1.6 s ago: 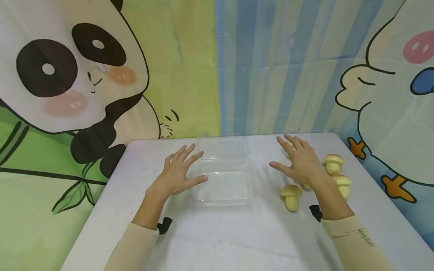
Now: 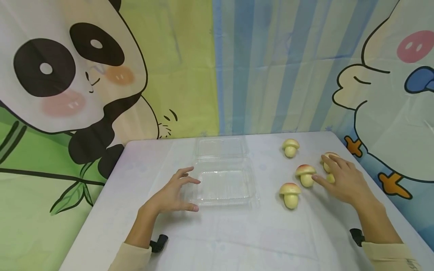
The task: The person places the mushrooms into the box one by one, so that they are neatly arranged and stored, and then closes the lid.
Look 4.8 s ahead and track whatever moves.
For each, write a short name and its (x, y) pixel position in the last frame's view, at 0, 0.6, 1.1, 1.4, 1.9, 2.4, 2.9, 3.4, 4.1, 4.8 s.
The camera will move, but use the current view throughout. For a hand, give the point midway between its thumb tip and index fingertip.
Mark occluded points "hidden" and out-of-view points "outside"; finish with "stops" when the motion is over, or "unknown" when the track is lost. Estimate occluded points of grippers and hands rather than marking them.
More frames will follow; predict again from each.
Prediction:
yellow toy mushroom with reddish cap: (332, 179) (332, 179) (332, 179) (335, 182) (335, 182) (327, 171) (314, 160) (299, 159) (271, 150) (248, 153)
right hand: (318, 167) (329, 172) (333, 176) (332, 178) (334, 178) (327, 167) (314, 155) (298, 154) (271, 145) (246, 148)

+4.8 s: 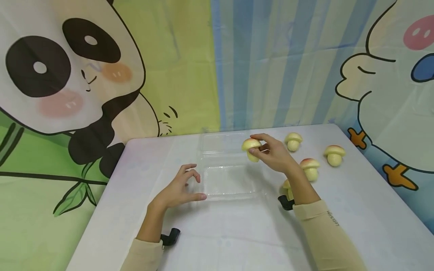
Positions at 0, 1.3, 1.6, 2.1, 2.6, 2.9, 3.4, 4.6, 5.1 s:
yellow toy mushroom with reddish cap: (252, 149) (222, 160) (218, 163) (213, 170) stops
right hand: (249, 144) (218, 157) (213, 160) (208, 167) (207, 166) (207, 165) (214, 164) (244, 160) (259, 160)

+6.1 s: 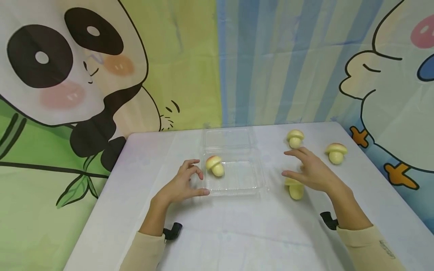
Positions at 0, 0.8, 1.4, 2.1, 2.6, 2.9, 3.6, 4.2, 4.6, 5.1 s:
yellow toy mushroom with reddish cap: (295, 188) (295, 188) (295, 188) (294, 185) (290, 175) (286, 170) (274, 157) (261, 151) (253, 152) (242, 155)
right hand: (284, 165) (292, 175) (291, 180) (289, 181) (285, 172) (283, 167) (271, 155) (259, 149) (249, 150) (238, 153)

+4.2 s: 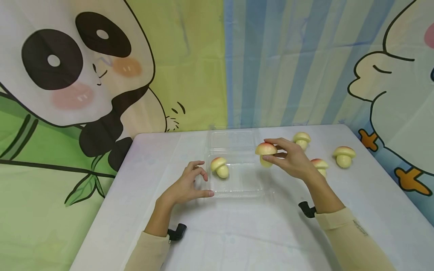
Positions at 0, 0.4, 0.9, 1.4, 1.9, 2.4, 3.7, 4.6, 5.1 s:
yellow toy mushroom with reddish cap: (266, 154) (258, 154) (246, 157) (241, 160) (237, 162) (235, 166) stops
right hand: (264, 151) (254, 151) (242, 155) (236, 158) (232, 160) (231, 164) (233, 162) (246, 160) (256, 161)

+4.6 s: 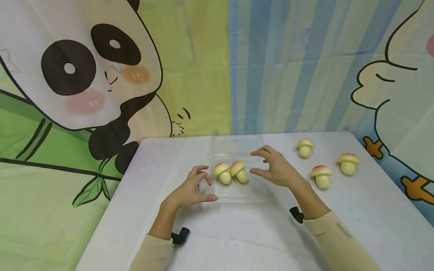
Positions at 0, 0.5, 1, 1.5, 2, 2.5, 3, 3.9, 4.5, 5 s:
yellow toy mushroom with reddish cap: (322, 176) (322, 176) (322, 176) (322, 176) (322, 176) (322, 176) (322, 176) (318, 178) (313, 174) (304, 166)
right hand: (249, 164) (259, 165) (274, 165) (287, 168) (299, 169) (311, 171) (317, 170) (318, 174) (312, 171) (304, 163)

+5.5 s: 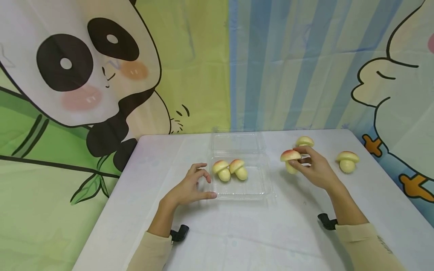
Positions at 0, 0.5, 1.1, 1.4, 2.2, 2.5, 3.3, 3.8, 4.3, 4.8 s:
yellow toy mushroom with reddish cap: (291, 160) (281, 156) (265, 159) (260, 161) (255, 167) stops
right hand: (292, 157) (281, 153) (264, 157) (259, 159) (251, 166) (251, 167) (253, 166) (264, 158) (276, 152) (291, 147)

